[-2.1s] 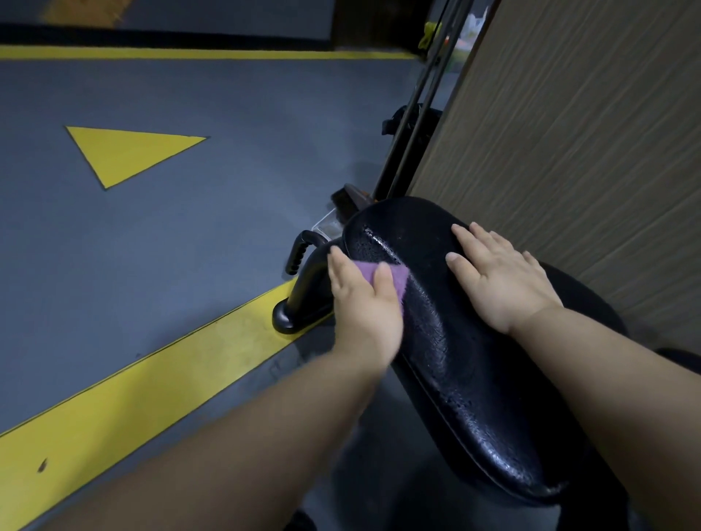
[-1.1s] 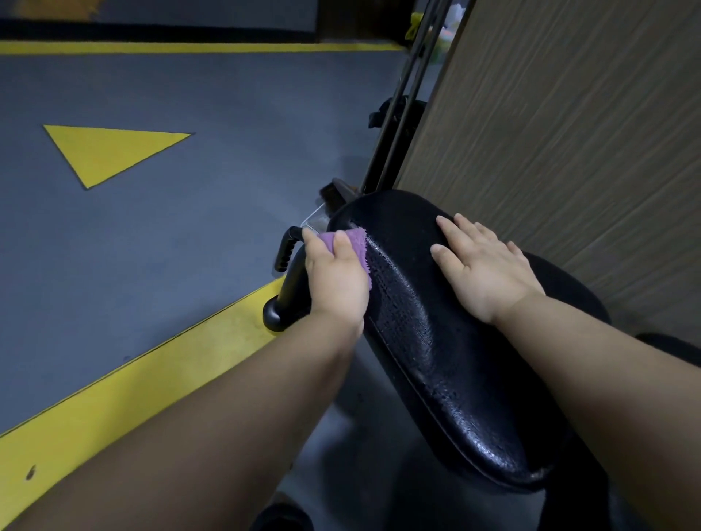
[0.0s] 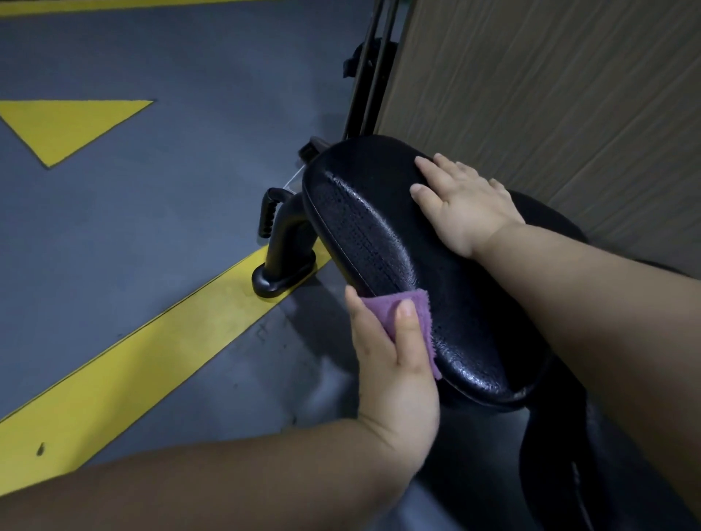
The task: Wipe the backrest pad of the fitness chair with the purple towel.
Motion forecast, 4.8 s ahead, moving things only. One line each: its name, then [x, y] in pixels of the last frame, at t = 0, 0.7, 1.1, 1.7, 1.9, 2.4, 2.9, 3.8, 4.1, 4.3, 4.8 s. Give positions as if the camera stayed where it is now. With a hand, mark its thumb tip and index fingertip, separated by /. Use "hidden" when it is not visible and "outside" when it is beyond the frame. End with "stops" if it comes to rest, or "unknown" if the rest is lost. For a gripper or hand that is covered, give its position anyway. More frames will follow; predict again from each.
purple towel: [399, 320] [407, 322] [345, 231] [384, 284] [356, 246] [393, 282] [351, 170] [453, 276] [472, 226] [540, 229] [461, 267]
left hand: [397, 300]/[344, 278] [388, 301]/[350, 287] [324, 209]/[291, 214] [363, 257]/[322, 250] [345, 221]/[301, 213] [431, 286]/[411, 222] [375, 156]/[358, 127] [410, 193]/[399, 157] [409, 193]/[401, 157] [408, 192]/[401, 157] [406, 185]/[398, 157]
right hand: [416, 184]/[419, 155] [415, 184]/[419, 154] [415, 182]/[418, 153] [414, 181]/[419, 154] [414, 181]/[419, 153] [415, 182]/[419, 152] [439, 168]/[440, 145] [439, 262]/[426, 205] [462, 204]/[457, 169] [534, 208]/[540, 190] [438, 252]/[434, 200]

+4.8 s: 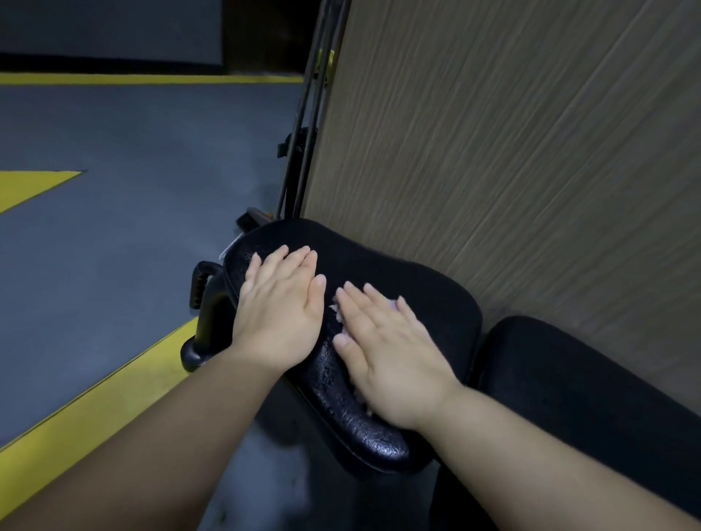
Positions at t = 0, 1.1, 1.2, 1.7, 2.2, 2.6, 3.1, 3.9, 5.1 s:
purple towel: [364, 339] [319, 249] [341, 248] [460, 290] [429, 381] [442, 473] [514, 514] outside outside
left hand: [315, 268]/[311, 242] [303, 271]/[288, 234] [302, 273]/[289, 236] [301, 271]/[293, 240] [323, 287]/[306, 253] [413, 366]/[393, 339] [443, 406]/[435, 377] [521, 488]/[489, 415] outside/[641, 515]
right hand: [339, 330]/[340, 280] [316, 241]/[315, 221] [341, 238]/[341, 226] [458, 288]/[458, 295] [412, 409]/[440, 366] [471, 461]/[436, 407] outside/[475, 456] outside outside

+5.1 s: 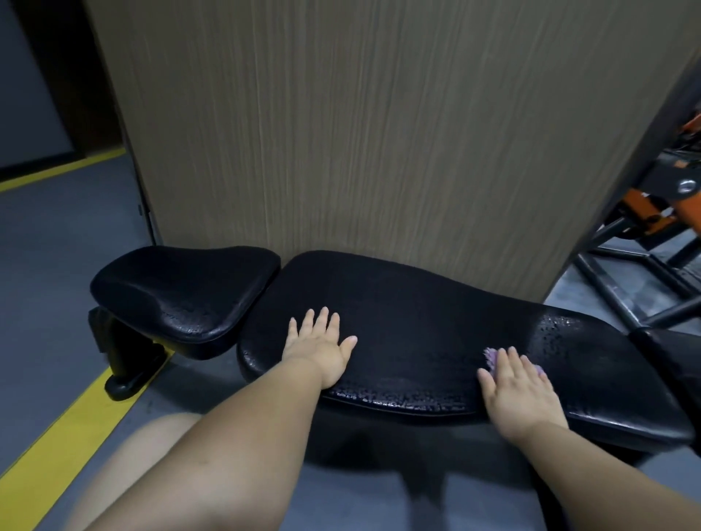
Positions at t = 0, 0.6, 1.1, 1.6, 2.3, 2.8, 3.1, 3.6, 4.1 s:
purple towel: [509, 367] [420, 362] [504, 369] [389, 377] [553, 369] [572, 371] [632, 378] [522, 356] [640, 366]
left hand: [349, 334]/[333, 310] [349, 334]/[339, 312] [347, 332]/[339, 312] [345, 333]/[339, 313] [433, 356]/[413, 324] [475, 359]/[462, 330] [483, 357]/[468, 325] [479, 351]/[471, 324] [482, 351]/[473, 323]
right hand: [480, 369]/[501, 346] [406, 377]/[406, 345] [483, 375]/[492, 350] [385, 416]/[376, 382] [529, 366]/[537, 348] [555, 376]/[556, 350] [621, 378]/[631, 364] [509, 364]/[504, 337] [614, 358]/[640, 365]

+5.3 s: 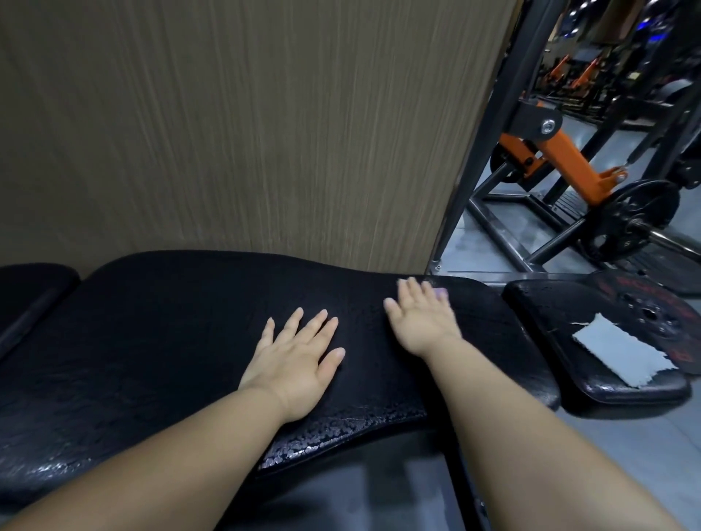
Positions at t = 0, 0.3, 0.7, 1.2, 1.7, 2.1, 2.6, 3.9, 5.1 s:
purple towel: [427, 296] [367, 286] [365, 281] [364, 274] [419, 303] [471, 330] [549, 370] hidden hidden
right hand: [389, 298]/[404, 277] [343, 297]/[345, 274] [465, 286]/[475, 279] [333, 276]/[337, 261] [442, 268]/[447, 270] [478, 289]/[491, 281] [512, 369]/[549, 356] [452, 285]/[464, 273] [394, 272]/[403, 265]

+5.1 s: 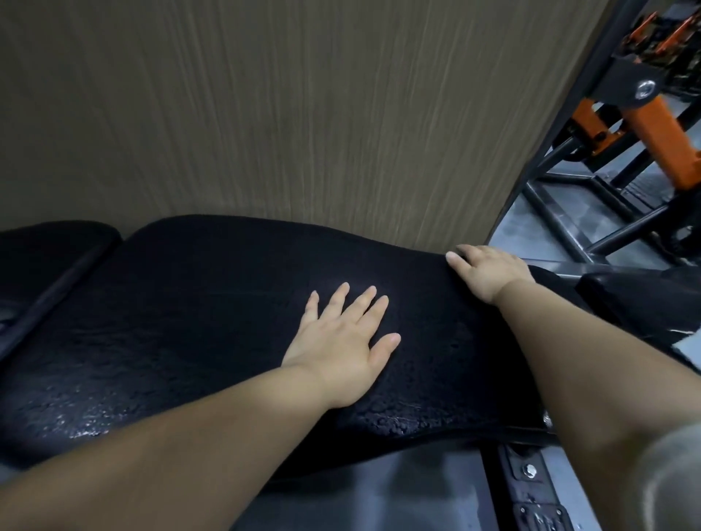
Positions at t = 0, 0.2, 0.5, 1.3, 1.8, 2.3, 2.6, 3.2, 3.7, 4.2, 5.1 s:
purple towel: hidden [498, 259] [477, 332] [430, 256] [442, 267] [431, 370] [385, 323] [356, 339] [333, 352] [288, 307] [295, 255]
left hand: [393, 331]/[383, 291] [392, 329]/[384, 290] [390, 327]/[383, 290] [390, 326]/[380, 289] [384, 326]/[382, 286] [334, 334]/[332, 291] [285, 317]/[280, 276] [286, 316]/[281, 275] [281, 315]/[279, 277] [176, 339]/[206, 287] [194, 320]/[206, 279]
right hand: [449, 254]/[458, 247] [451, 263]/[465, 247] [434, 367]/[445, 312] [404, 268]/[404, 243] [405, 281]/[416, 248] [395, 410]/[404, 378] [348, 364]/[361, 304] [352, 242]/[369, 226] [283, 423]/[310, 358] [235, 351]/[266, 290] [245, 281]/[274, 239]

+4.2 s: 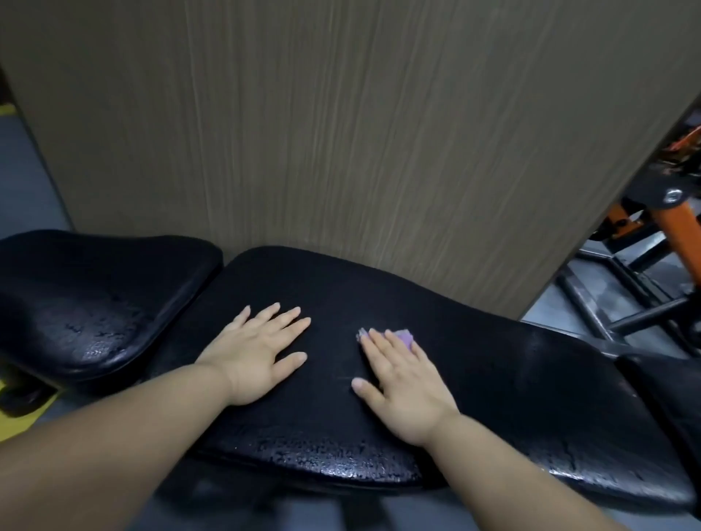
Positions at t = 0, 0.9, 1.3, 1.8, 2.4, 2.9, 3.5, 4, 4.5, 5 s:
purple towel: [389, 343] [382, 297] [335, 388] [322, 310] [340, 258] [261, 361] [257, 281] [269, 253] [242, 343] [310, 382]
left hand: [311, 356]/[311, 313] [304, 341]/[309, 307] [291, 341]/[299, 309] [263, 338]/[273, 303] [254, 328]/[268, 291] [235, 333]/[242, 298] [187, 346]/[220, 302] [193, 345]/[221, 300] [210, 341]/[212, 305] [263, 365]/[265, 326]
right hand: [351, 374]/[363, 325] [340, 314]/[361, 280] [289, 446]/[317, 408] [288, 336]/[298, 297] [307, 263]/[321, 245] [222, 411]/[245, 381] [236, 304]/[237, 274] [244, 264]/[250, 245] [211, 383]/[213, 336] [279, 424]/[279, 370]

